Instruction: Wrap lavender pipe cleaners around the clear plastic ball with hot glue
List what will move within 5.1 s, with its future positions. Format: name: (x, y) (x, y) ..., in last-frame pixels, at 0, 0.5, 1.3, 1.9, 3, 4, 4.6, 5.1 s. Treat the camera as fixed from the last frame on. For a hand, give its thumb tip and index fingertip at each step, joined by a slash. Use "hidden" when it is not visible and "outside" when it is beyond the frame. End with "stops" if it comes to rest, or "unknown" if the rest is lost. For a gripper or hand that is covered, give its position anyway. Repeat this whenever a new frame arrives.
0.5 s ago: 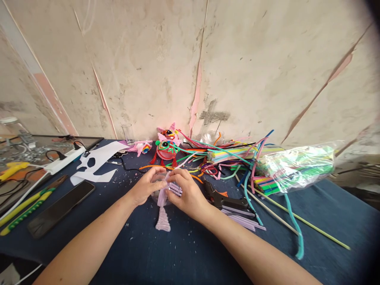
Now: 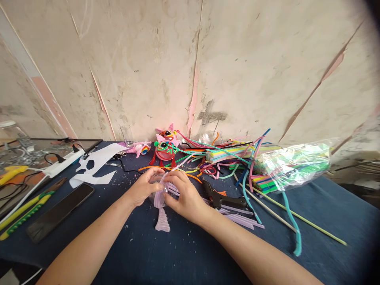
clear plastic ball with lavender band: (160, 190) (156, 176) (152, 170) (155, 172) (158, 177) (164, 182) stops
lavender pipe cleaner: (178, 166) (156, 151) (156, 149) (157, 149) (179, 150) (188, 153) (178, 149) (174, 151)
left hand: (164, 186)/(165, 173) (149, 167)/(151, 162) (141, 162)/(151, 161) (146, 163)/(155, 164) (160, 184)/(158, 164) (164, 192)/(168, 171) (163, 189)/(162, 167) (162, 183)/(164, 168)
right hand: (166, 191)/(162, 185) (177, 173)/(176, 171) (172, 179)/(170, 177) (169, 187)/(160, 180) (173, 177)/(172, 170) (173, 174)/(177, 175) (167, 181)/(170, 170) (168, 182)/(170, 171)

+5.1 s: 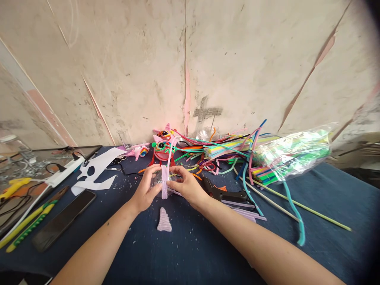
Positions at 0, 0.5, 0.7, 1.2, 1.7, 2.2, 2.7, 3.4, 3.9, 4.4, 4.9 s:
clear plastic ball with lavender band: (164, 181) (164, 183) (164, 183) (164, 183) (164, 183) (164, 183) (163, 183) (164, 187) stops
lavender pipe cleaner: (170, 151) (172, 152) (174, 151) (175, 152) (176, 151) (175, 152) (175, 152) (187, 156) (190, 155) (189, 157) (183, 154)
left hand: (161, 184)/(162, 169) (161, 185)/(162, 168) (162, 187)/(163, 169) (164, 187)/(163, 169) (163, 186)/(164, 170) (161, 189)/(164, 170) (164, 189)/(164, 169) (166, 195)/(167, 174) (167, 196)/(168, 174) (168, 190)/(165, 174) (166, 193)/(164, 176)
right hand: (167, 182)/(168, 171) (166, 183)/(168, 172) (167, 183)/(168, 172) (167, 183)/(169, 173) (166, 184)/(169, 173) (166, 184)/(168, 173) (166, 184)/(168, 173) (171, 173)/(175, 175) (169, 173)/(173, 178) stops

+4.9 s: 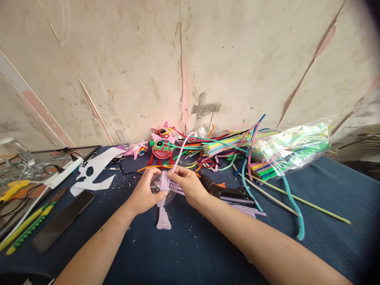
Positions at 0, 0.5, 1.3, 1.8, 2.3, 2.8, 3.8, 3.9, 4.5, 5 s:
clear plastic ball with lavender band: (163, 188) (164, 189) (163, 184) (163, 185) (163, 183) (163, 182) (162, 179) (160, 178) (142, 167) (139, 169)
lavender pipe cleaner: (180, 152) (179, 152) (182, 153) (181, 151) (181, 151) (184, 151) (195, 154) (193, 152) (198, 160) (198, 171)
left hand: (164, 191)/(162, 175) (165, 194)/(163, 175) (163, 193)/(164, 172) (163, 189)/(164, 172) (164, 191)/(165, 171) (167, 191)/(164, 170) (164, 188)/(161, 168) (163, 187)/(160, 166) (151, 178)/(142, 167) (151, 179)/(139, 168)
right hand: (166, 172)/(169, 175) (165, 175)/(170, 178) (168, 173)/(171, 173) (166, 175)/(170, 177) (167, 173)/(171, 175) (168, 171)/(172, 173) (170, 171)/(171, 171) (170, 173)/(170, 171) (221, 178)/(211, 172) (227, 195)/(217, 186)

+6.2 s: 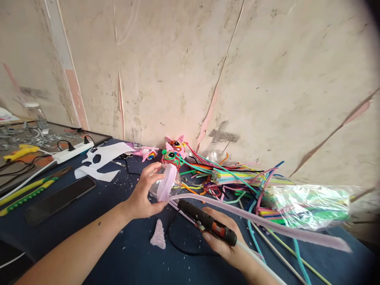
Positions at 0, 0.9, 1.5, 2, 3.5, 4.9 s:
lavender pipe cleaner: (249, 215) (241, 193) (249, 215) (247, 205) (247, 210) (207, 161)
black hot glue gun: (207, 222) (205, 222) (209, 221) (208, 219) (215, 218) (215, 225)
right hand: (201, 230)/(201, 231) (200, 228)/(206, 234) (202, 226)/(204, 229) (203, 224)/(208, 230) (204, 221)/(211, 229) (227, 229)/(221, 218)

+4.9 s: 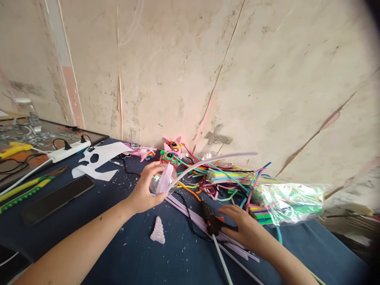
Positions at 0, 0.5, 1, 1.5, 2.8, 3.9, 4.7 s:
clear plastic ball with lavender band: (163, 180) (166, 185) (167, 185) (168, 186) (169, 188) (168, 188) (164, 187)
lavender pipe cleaner: (205, 162) (210, 176) (221, 186) (217, 182) (205, 172) (206, 174) (172, 155)
black hot glue gun: (211, 219) (232, 221) stops
left hand: (163, 191)/(165, 170) (166, 196)/(170, 175) (166, 195)/(170, 176) (166, 197)/(172, 179) (169, 197)/(172, 177) (170, 197)/(170, 178) (164, 180)/(160, 171)
right hand: (221, 223)/(216, 213) (178, 189)/(178, 190) (179, 185)/(177, 188) (180, 187)/(178, 188) (180, 185)/(180, 188) (177, 185)/(179, 192) (170, 194)/(174, 179)

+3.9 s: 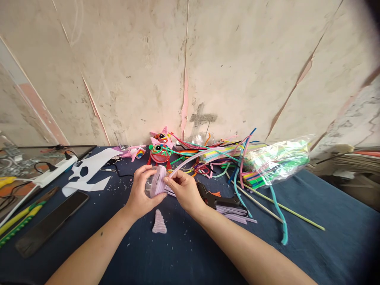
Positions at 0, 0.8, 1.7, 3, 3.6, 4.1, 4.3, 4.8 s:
clear plastic ball with lavender band: (157, 183) (154, 182) (158, 182) (157, 183) (149, 175) (154, 177) (157, 178) (153, 177)
lavender pipe cleaner: (190, 159) (155, 150) (161, 149) (158, 151) (136, 160) (139, 160) stops
left hand: (162, 190)/(156, 173) (152, 176)/(148, 168) (154, 180)/(151, 168) (155, 180)/(150, 169) (139, 167)/(149, 165) (145, 170)/(155, 166) (146, 171)/(157, 168) (142, 171)/(156, 168)
right hand: (163, 178)/(168, 184) (159, 188)/(162, 172) (159, 192)/(161, 170) (156, 197)/(158, 172) (175, 169)/(175, 171) (164, 186)/(168, 173) (164, 187)/(168, 173) (172, 177)/(171, 171)

